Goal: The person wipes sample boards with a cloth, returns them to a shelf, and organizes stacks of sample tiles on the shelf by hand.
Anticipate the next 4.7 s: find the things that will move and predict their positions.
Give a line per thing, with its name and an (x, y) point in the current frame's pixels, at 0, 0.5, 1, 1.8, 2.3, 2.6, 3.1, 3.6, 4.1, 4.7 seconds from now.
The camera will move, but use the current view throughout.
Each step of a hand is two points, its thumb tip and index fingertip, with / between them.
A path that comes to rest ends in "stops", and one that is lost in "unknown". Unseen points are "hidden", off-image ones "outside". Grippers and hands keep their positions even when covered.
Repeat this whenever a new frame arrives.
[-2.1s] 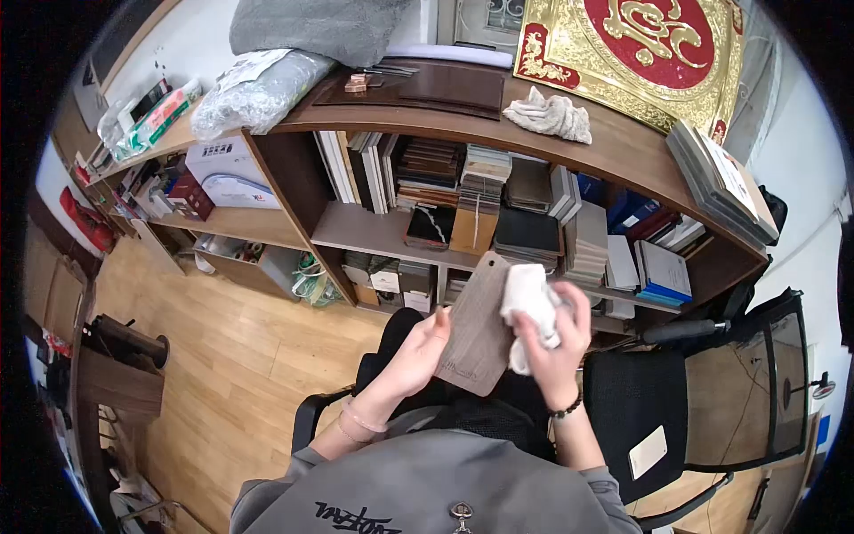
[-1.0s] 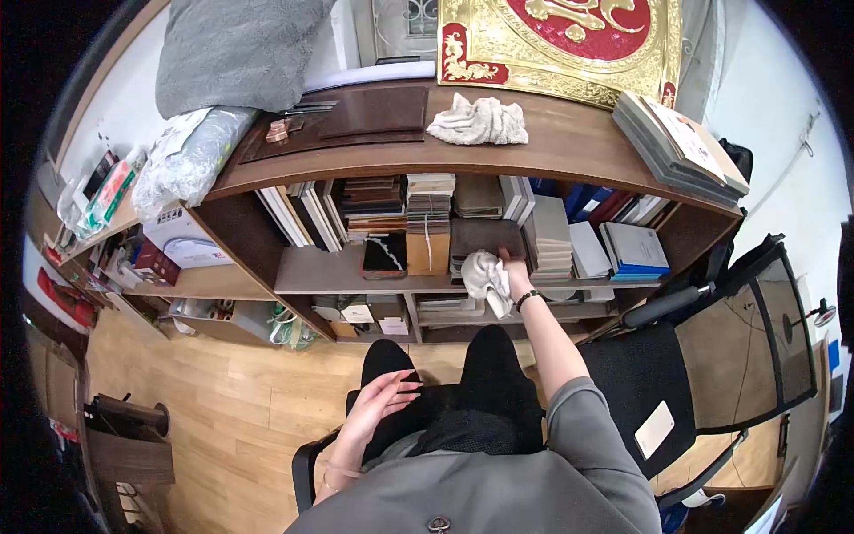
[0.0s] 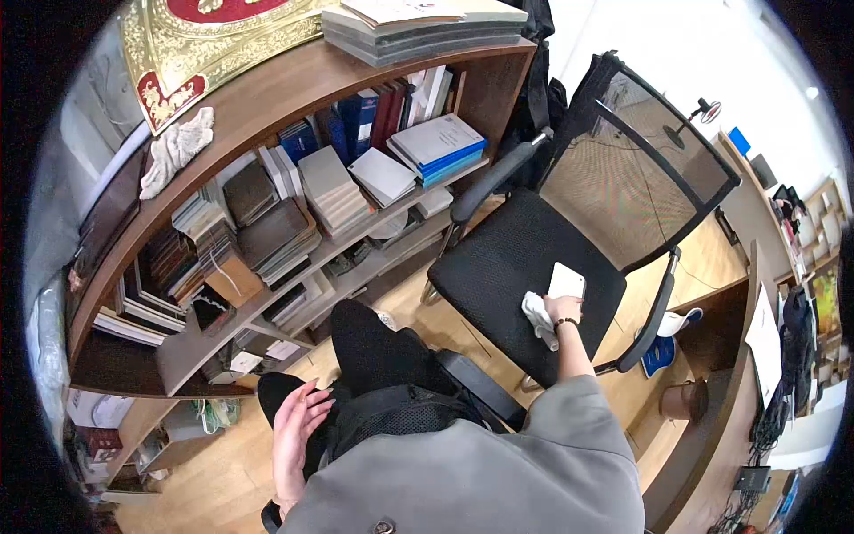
white wiping cloth: (539, 318) (432, 341) (243, 448) (195, 464) (174, 403) (201, 439) (205, 461) (194, 429) (202, 355) (232, 380)
cream sample board with dark back: (566, 286) (402, 266) (183, 454) (159, 464) (176, 464) (172, 459) (160, 441) (161, 467) (175, 476) (158, 472)
left hand: (303, 398)/(313, 384) (305, 399)/(307, 358) (197, 444)/(206, 411) (176, 473)/(195, 424) (178, 473)/(196, 418) (176, 477)/(188, 418) (181, 487)/(186, 426) (177, 489)/(184, 424) (193, 442)/(219, 422) (178, 436)/(200, 426)
right hand: (546, 298)/(581, 299) (448, 304)/(452, 293) (215, 412)/(209, 402) (221, 455)/(177, 451) (215, 443)/(180, 439) (229, 463)/(200, 462) (225, 466)/(192, 465) (224, 453)/(189, 446) (214, 380)/(200, 356) (221, 385)/(208, 375)

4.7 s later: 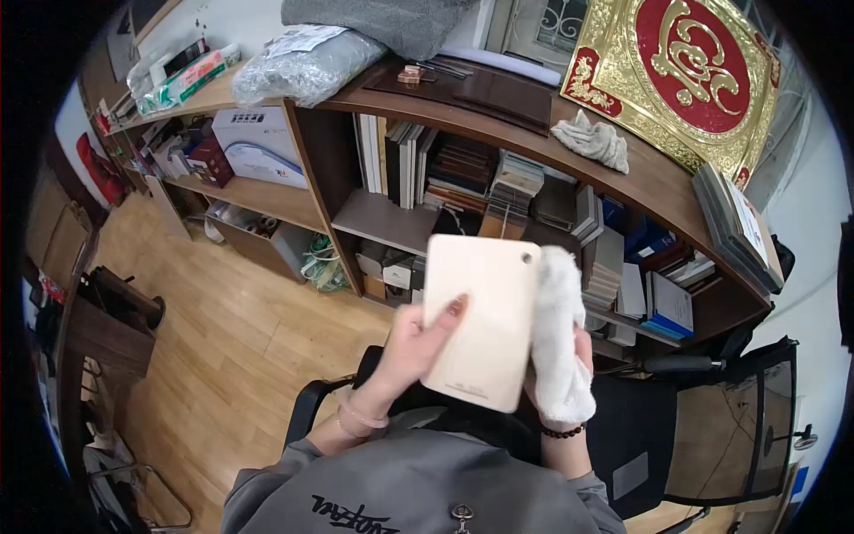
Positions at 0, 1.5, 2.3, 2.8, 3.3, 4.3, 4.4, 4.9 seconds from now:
white wiping cloth: (560, 331) (505, 340) (601, 344) (557, 383) (576, 339) (598, 503) stops
cream sample board with dark back: (480, 322) (492, 317) (503, 384) (517, 339) (560, 286) (557, 243) stops
left hand: (457, 302)/(469, 316) (436, 301)/(469, 304) (507, 354)/(500, 353) (519, 308)/(515, 282) (536, 287)/(542, 271) (554, 268)/(556, 238) (550, 267)/(549, 236) (469, 360)/(475, 339)
right hand: (555, 326)/(528, 301) (506, 354)/(529, 308) (604, 344)/(612, 319) (537, 354)/(530, 352) (595, 294)/(580, 305) (622, 483)/(617, 503) (622, 484)/(619, 505) (615, 482)/(612, 489)

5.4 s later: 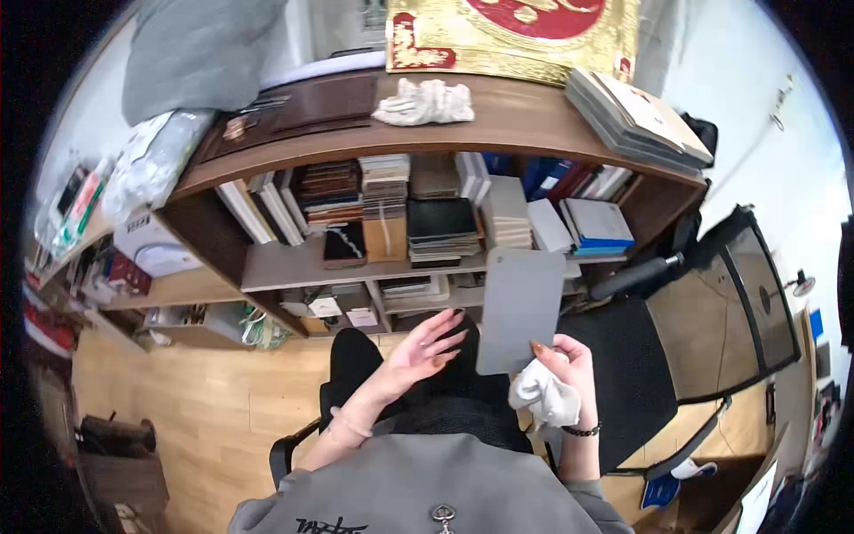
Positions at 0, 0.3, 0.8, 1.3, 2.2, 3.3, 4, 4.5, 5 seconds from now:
white wiping cloth: (543, 395) (518, 345) (408, 301) (381, 349) (440, 367) (436, 341) (600, 383) (606, 381) (606, 381)
gray sample board: (520, 310) (383, 334) (360, 349) (352, 328) (320, 319) (408, 355) (457, 347) (455, 232) (438, 219)
left hand: (439, 358)/(446, 317) (369, 346)/(389, 319) (317, 353)/(354, 320) (307, 354)/(342, 307) (333, 330)/(347, 319) (357, 353)/(373, 375) (439, 327)/(441, 348) (348, 336)/(370, 342) (340, 344)/(355, 346)
right hand: (541, 348)/(539, 347) (525, 293)/(499, 284) (385, 352)/(359, 308) (373, 378)/(337, 344) (430, 327)/(405, 307) (441, 384)/(419, 366) (613, 354)/(615, 347) (468, 248)/(465, 256) (454, 234)/(454, 253)

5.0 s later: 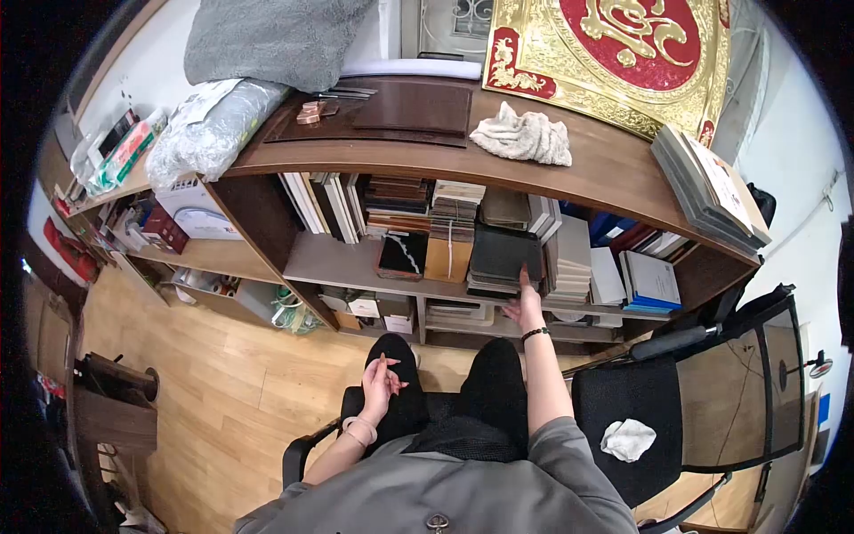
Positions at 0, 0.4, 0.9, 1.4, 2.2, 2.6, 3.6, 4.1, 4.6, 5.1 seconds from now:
gray sample board: (506, 252) (506, 253) (506, 250) (510, 256) (484, 244) (530, 272) (659, 143) stops
stack of sample boards: (504, 263) (502, 263) (502, 257) (510, 261) (495, 241) (531, 275) (688, 130) (685, 139) (681, 141) (680, 135)
left hand: (381, 358)/(396, 362) (381, 358)/(394, 364) (384, 358)/(396, 364) (392, 361)/(401, 367) (403, 368)/(407, 372) (404, 369)/(407, 371) (664, 152)/(632, 87) (654, 86)/(631, 65) (641, 95)/(632, 93) (628, 108)/(618, 98)
right hand: (517, 268)/(511, 286) (527, 261)/(524, 280) (528, 254)/(525, 272) (528, 254)/(547, 271) (484, 258)/(521, 248) (551, 273)/(564, 268) (676, 142)/(674, 113) (685, 120)/(717, 95) (689, 132)/(693, 116) (681, 143)/(675, 131)

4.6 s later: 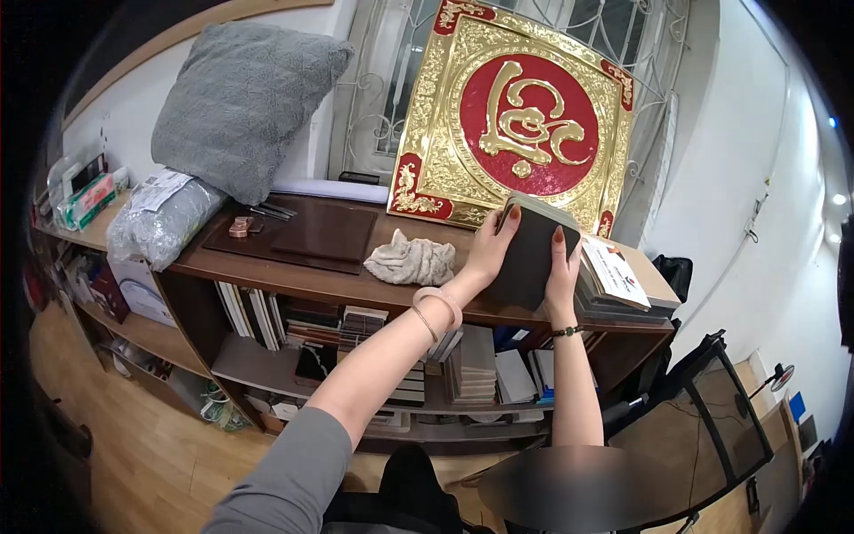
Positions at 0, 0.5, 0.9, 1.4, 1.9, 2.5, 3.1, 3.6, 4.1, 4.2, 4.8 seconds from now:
gray sample board: (531, 256) (531, 254) (534, 255) (530, 258) (488, 408) (417, 391) (404, 380) (407, 382) (421, 364) (419, 362) (410, 363)
stack of sample boards: (534, 251) (534, 248) (537, 249) (532, 250) (488, 408) (411, 398) (403, 385) (405, 388) (418, 371) (416, 370) (409, 373)
left hand: (513, 210)/(512, 207) (503, 224)/(500, 214) (502, 224)/(501, 211) (513, 229)/(509, 236) (481, 368)/(470, 388) (311, 460)/(306, 453) (302, 449)/(297, 444) stops
right hand: (561, 234)/(571, 216) (555, 246)/(555, 234) (548, 249)/(550, 236) (534, 250)/(547, 238) (499, 411)/(505, 386) (429, 388)/(424, 392) (410, 373)/(413, 374) (415, 377)/(413, 377) (425, 366)/(424, 370) (422, 363)/(420, 367) (411, 364)/(407, 392)

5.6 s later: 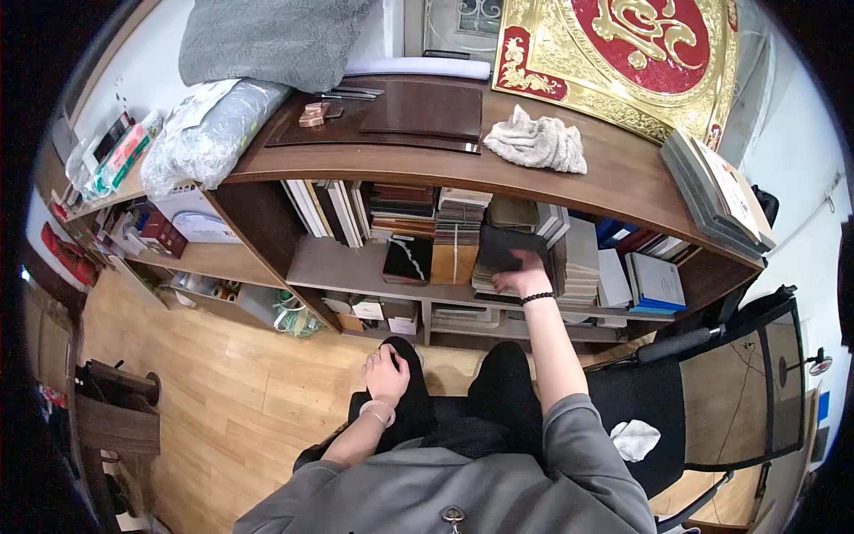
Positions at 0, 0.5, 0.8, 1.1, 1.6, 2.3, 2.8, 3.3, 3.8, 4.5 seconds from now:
left hand: (397, 357)/(391, 353) (458, 311)/(458, 302) (476, 288)/(474, 289) (483, 291)/(479, 296) (506, 297)/(508, 298) (513, 285)/(505, 290) (509, 270)/(509, 278) (477, 312)/(488, 313) (575, 241)/(580, 224) (561, 236)/(567, 221)
right hand: (504, 256)/(504, 265) (542, 272)/(549, 268) (539, 252)/(540, 251) (537, 259)/(540, 255) (507, 243)/(516, 235) (499, 240)/(503, 239) (498, 240)/(501, 235) (590, 297)/(590, 286) (559, 441)/(559, 424) (586, 451)/(573, 450)

